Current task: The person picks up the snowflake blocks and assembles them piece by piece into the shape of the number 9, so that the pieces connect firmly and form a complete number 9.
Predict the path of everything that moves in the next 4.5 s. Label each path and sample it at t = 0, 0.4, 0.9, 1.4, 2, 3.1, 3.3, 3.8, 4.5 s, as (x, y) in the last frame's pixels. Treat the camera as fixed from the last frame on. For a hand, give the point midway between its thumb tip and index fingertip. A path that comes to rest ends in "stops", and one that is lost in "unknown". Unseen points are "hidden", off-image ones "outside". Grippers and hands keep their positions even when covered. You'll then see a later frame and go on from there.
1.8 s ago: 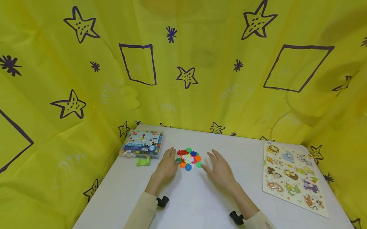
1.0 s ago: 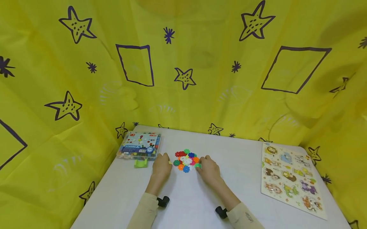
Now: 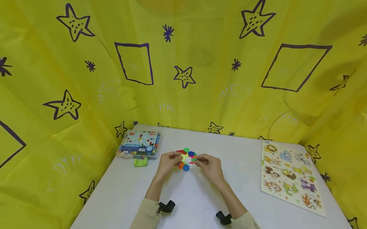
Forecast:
yellow snowflake block: (181, 157) (187, 159) (188, 161) (187, 162) (183, 160) (182, 160) (182, 160) (184, 161) (185, 162)
light green snowflake block: (194, 160) (192, 160) (191, 161) (190, 162) (186, 160) (185, 158) (185, 159) (186, 160) (188, 162)
blue snowflake block: (186, 168) (186, 168) (186, 168) (186, 168) (186, 168) (190, 162) stops
right hand: (197, 161) (196, 161) (196, 162) (194, 163) (190, 167) (194, 164) (196, 162) stops

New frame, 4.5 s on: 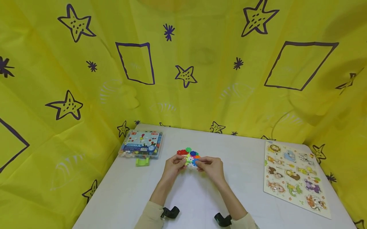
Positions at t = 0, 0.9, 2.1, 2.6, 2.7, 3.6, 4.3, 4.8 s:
yellow snowflake block: (187, 162) hidden (178, 167) stops
light green snowflake block: (189, 162) hidden hidden (182, 164) (182, 164) (184, 166) (182, 163) hidden
blue snowflake block: (194, 162) (189, 161) (185, 160) (186, 160) (186, 160) (188, 162) (185, 159) (183, 160)

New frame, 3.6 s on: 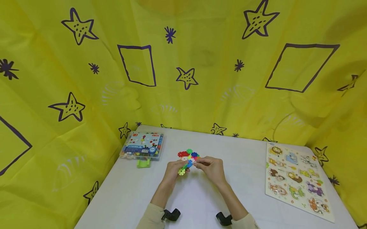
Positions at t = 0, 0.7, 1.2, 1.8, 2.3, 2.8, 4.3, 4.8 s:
light green snowflake block: (185, 167) (183, 165) hidden hidden hidden hidden (179, 169) (179, 172)
blue snowflake block: (189, 163) (186, 160) (184, 161) (183, 160) (182, 161) (183, 162) hidden (180, 167)

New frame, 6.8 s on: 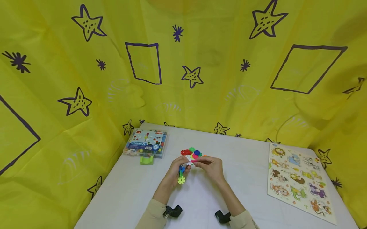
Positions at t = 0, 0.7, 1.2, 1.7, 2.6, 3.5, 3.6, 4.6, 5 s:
orange snowflake block: hidden (205, 158) (205, 157) (204, 157) (199, 160) (197, 163) (197, 163) (195, 160) (193, 159)
right hand: (198, 162) (206, 158) (208, 158) (207, 159) (202, 159) stops

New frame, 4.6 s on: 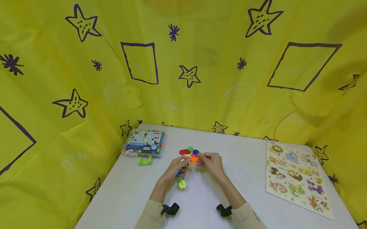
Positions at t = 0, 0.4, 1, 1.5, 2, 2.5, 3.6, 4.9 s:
yellow snowflake block: (182, 184) (185, 185) (185, 184) (185, 183) (187, 185) (186, 187) (188, 188) (192, 186)
light green snowflake block: (181, 179) (182, 180) (182, 179) (182, 179) (182, 182) (183, 183) (185, 184) (188, 183)
orange snowflake block: (193, 160) (191, 158) (189, 157) (188, 156) (186, 159) (186, 160) (187, 162) (184, 164)
orange snowflake block: hidden (198, 159) (195, 157) (194, 157) (191, 159) stops

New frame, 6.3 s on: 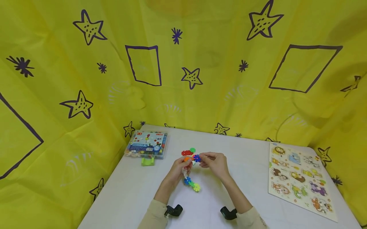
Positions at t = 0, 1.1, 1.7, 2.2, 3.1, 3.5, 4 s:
yellow snowflake block: (197, 188) (198, 186) (202, 184) (202, 187) (203, 189) (202, 186) (204, 185)
blue snowflake block: (188, 181) (188, 182) (191, 184) (191, 186) stops
white snowflake block: (185, 176) (185, 177) (186, 181) (187, 183) stops
white snowflake block: (185, 172) (182, 173) (183, 177) (183, 179) stops
dark blue snowflake block: (197, 158) (193, 157) (190, 159) (190, 160) (192, 162) (189, 160) (188, 162)
right hand: (203, 156) (205, 160) (202, 159) (199, 162) (198, 163) (199, 160) (200, 159)

